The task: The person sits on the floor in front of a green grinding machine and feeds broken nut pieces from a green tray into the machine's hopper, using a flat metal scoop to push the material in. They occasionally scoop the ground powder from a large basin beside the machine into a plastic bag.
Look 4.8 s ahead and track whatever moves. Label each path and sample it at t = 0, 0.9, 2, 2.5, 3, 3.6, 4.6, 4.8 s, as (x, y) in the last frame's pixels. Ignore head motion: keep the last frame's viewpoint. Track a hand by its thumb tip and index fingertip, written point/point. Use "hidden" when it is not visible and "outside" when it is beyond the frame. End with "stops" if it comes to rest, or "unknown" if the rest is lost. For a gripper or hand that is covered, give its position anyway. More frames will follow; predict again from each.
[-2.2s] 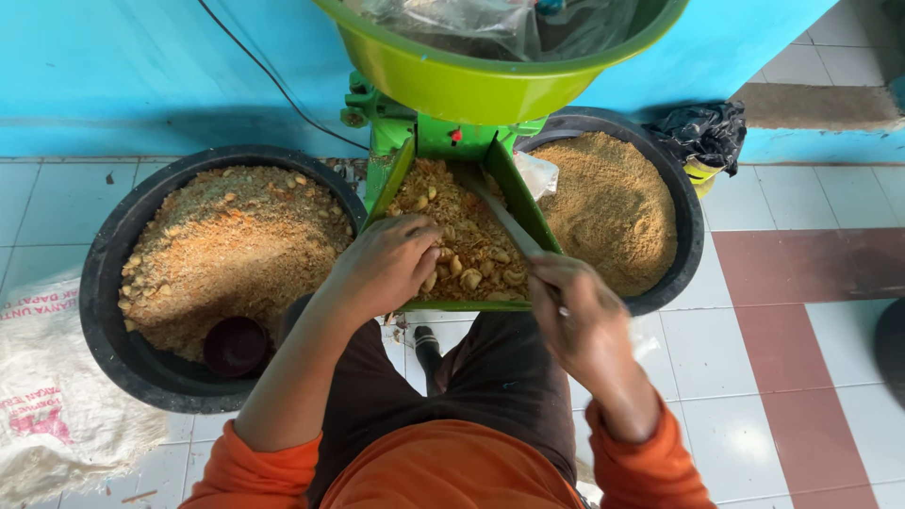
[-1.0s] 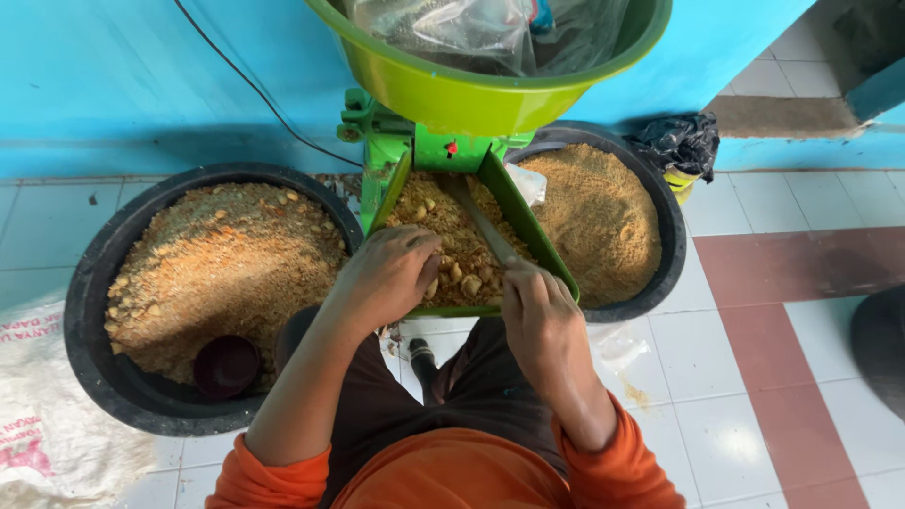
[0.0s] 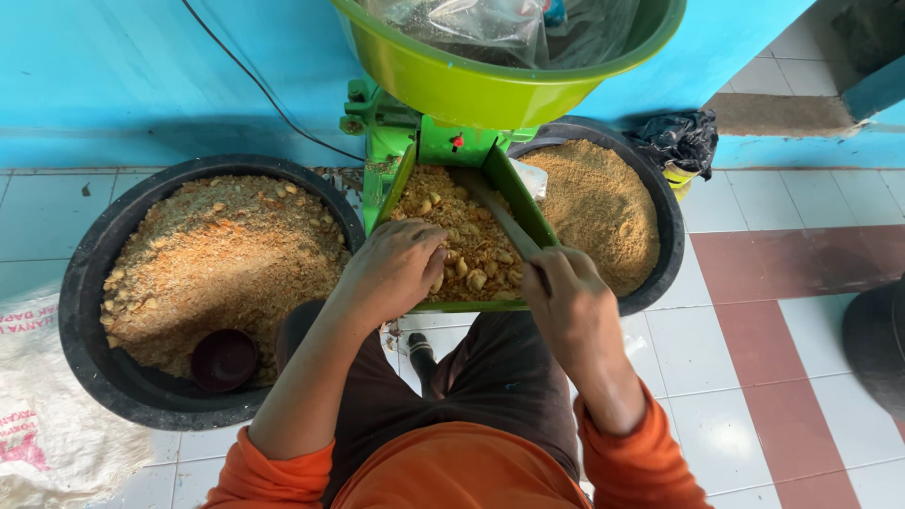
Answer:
long flat spatula scoop: (511, 228) (518, 229) (535, 274) (559, 283) (569, 311) (621, 288) (577, 298) (606, 256)
left hand: (438, 257)/(440, 238) (440, 255)/(441, 235) (423, 241)/(428, 214) (409, 217)/(421, 215) (413, 240)/(432, 209) (454, 281)/(461, 268) (423, 241)/(422, 204) (505, 289)/(501, 235)
right hand: (527, 271)/(538, 262) (548, 272)/(549, 259) (614, 343)/(616, 324) (607, 335)/(610, 325) (662, 384)/(662, 365) (702, 353)/(703, 344) (649, 362)/(660, 349) (684, 327)/(700, 319)

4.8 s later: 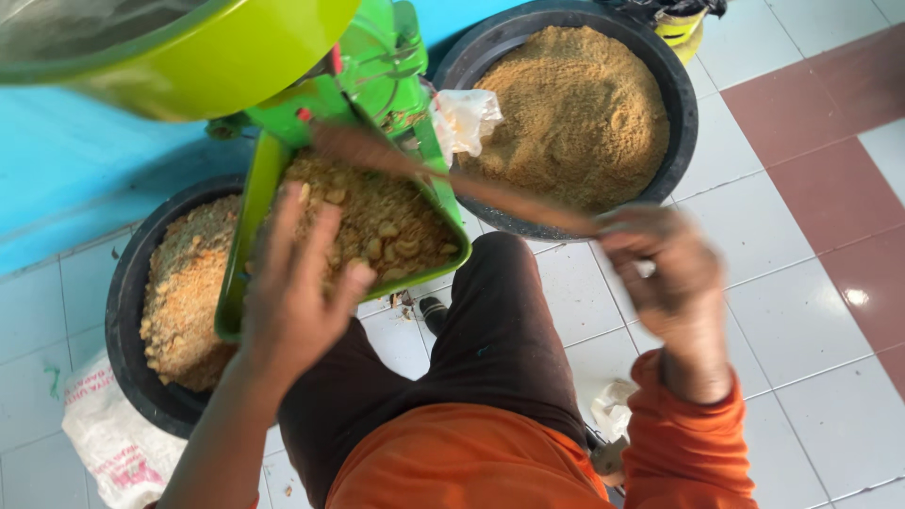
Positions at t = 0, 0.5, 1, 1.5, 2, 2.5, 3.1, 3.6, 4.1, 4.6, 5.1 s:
long flat spatula scoop: (478, 188) (560, 153) (549, 140) (490, 128) (524, 120) (542, 134) (576, 136) (506, 127) (489, 123) (494, 122) (510, 118)
left hand: (364, 266)/(328, 209) (484, 274)/(504, 220) (477, 269)/(487, 248) (488, 233)/(494, 202) (489, 223)/(495, 175) (490, 227)/(489, 178) (487, 224)/(485, 178) (487, 221)/(483, 177) (482, 217)/(484, 173) stops
right hand: (601, 245)/(611, 233) (639, 150)/(644, 160) (628, 122)/(617, 140) (496, 108)/(486, 115) (549, 105)/(549, 115) (580, 126)/(575, 130) (617, 132)/(630, 132) (535, 113)/(525, 123) (484, 115)/(476, 120) (503, 112)/(499, 119) (540, 106)/(538, 120)

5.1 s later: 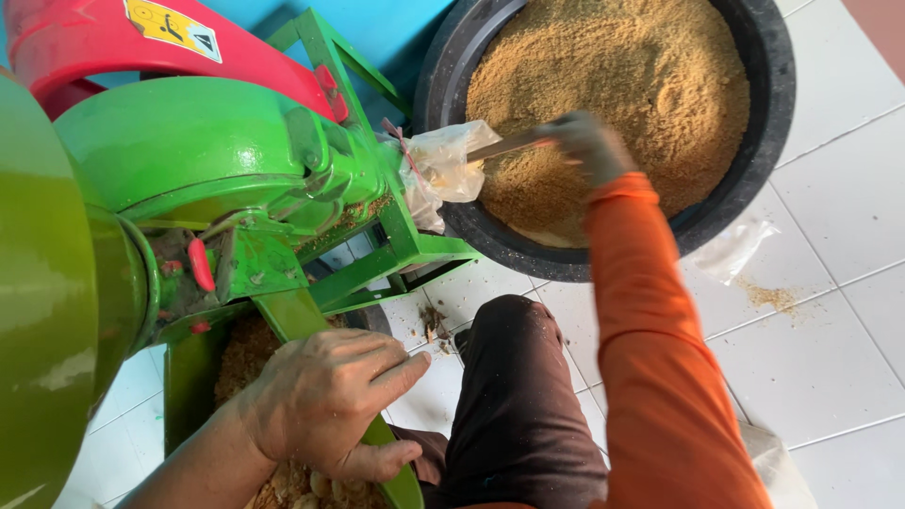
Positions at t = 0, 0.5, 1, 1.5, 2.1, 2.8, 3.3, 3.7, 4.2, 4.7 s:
long flat spatula scoop: (498, 147) (580, 207) (562, 245) (530, 233) (513, 233) (536, 214) (551, 210) (530, 227) (515, 210) (521, 203)
right hand: (534, 126)/(537, 139) (626, 212)/(633, 202) (603, 257)/(593, 248) (559, 263)/(569, 260) (532, 261)/(533, 247) (571, 252)/(561, 228) (589, 224)/(578, 212) (563, 251)/(548, 232) (529, 245)/(527, 228) (537, 240)/(539, 222)

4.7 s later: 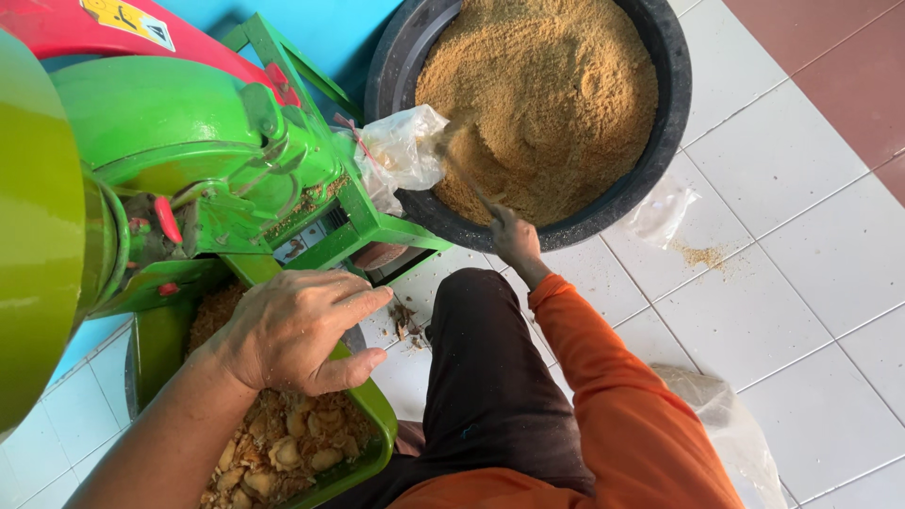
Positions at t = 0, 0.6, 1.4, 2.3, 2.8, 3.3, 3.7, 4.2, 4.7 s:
long flat spatula scoop: (474, 184) (502, 178) (517, 234) outside outside (184, 485) (196, 499) (165, 486) (162, 491)
left hand: (379, 358)/(379, 293) (375, 357)/(378, 291) (242, 429)/(213, 374) (192, 358)/(196, 368) (202, 287)/(207, 307) (214, 294)/(217, 298) (243, 304)/(231, 284) (240, 292)/(243, 300) (216, 290)/(226, 283)
right hand: (492, 216)/(492, 201) (523, 221)/(517, 196) (646, 294)/(641, 275) outside outside (259, 500)/outside (251, 507)/outside (249, 499)/outside (229, 493)/outside

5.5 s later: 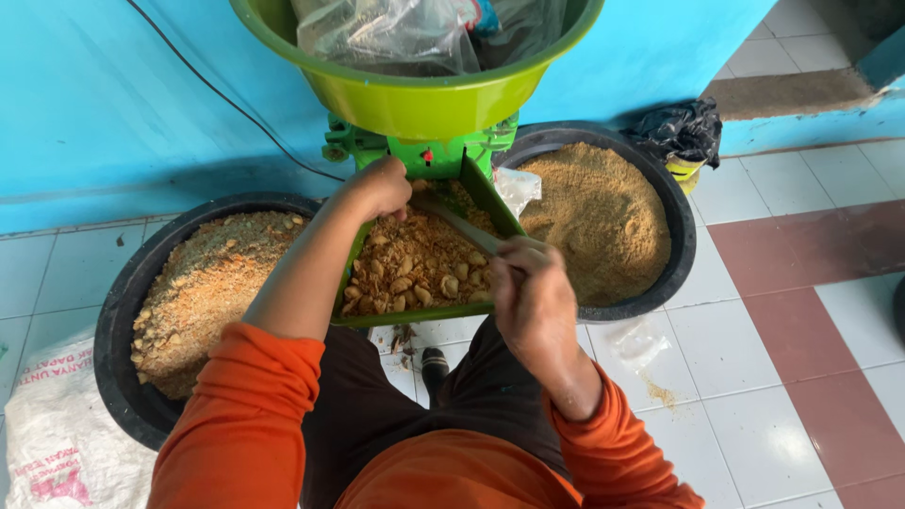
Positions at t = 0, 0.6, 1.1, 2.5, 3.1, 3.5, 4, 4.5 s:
long flat spatula scoop: (470, 230) (465, 231) (553, 255) (446, 233) (455, 234) (504, 241) (478, 224) (549, 267)
left hand: (394, 192)/(399, 171) (391, 199)/(392, 176) (431, 212)/(437, 200) (406, 263)/(399, 253) (406, 266)/(402, 260) (403, 263)/(404, 257) (371, 264)/(386, 261) (390, 255)/(377, 261)
right hand: (497, 261)/(517, 258) (489, 265)/(508, 262) (626, 276)/(657, 275) (468, 281)/(486, 272) (479, 278)/(492, 273) (542, 278)/(555, 271) (504, 261)/(515, 252) (612, 310)/(645, 312)

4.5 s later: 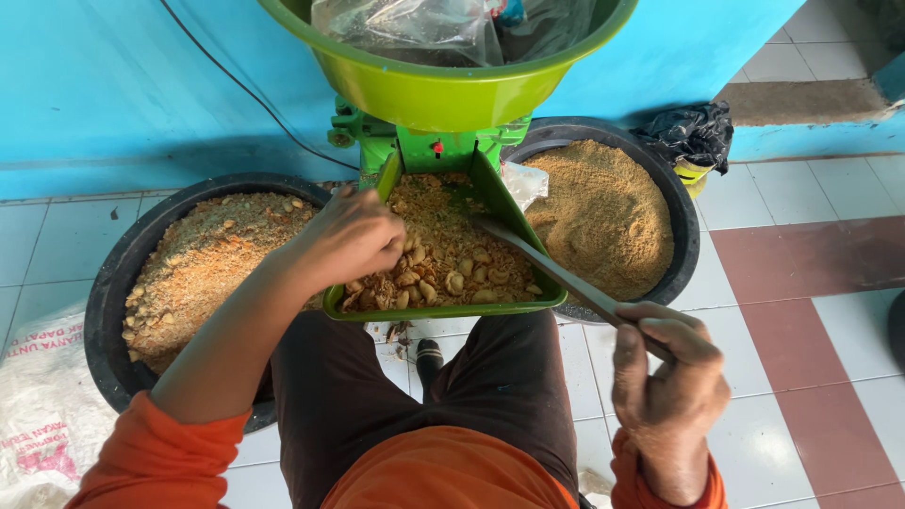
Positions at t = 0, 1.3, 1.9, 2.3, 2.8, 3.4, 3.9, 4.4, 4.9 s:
long flat spatula scoop: (560, 274) (469, 231) (461, 221) (565, 250) (523, 253) (493, 232) (497, 237) (543, 257) (501, 232)
left hand: (393, 248)/(379, 253) (384, 221)/(394, 224) (395, 236)/(398, 244) (427, 224)/(453, 224) (415, 280)/(421, 269) (406, 275)/(409, 271) (401, 281)/(403, 275) (440, 214)/(439, 220) (393, 238)/(387, 248)
right hand: (623, 323)/(658, 327) (503, 271)/(526, 265) (485, 265)/(499, 258) (660, 313)/(698, 316) (562, 275)/(585, 271) (530, 270)/(553, 269) (523, 266)/(544, 260) (612, 315)/(645, 324) (541, 270)/(563, 268)

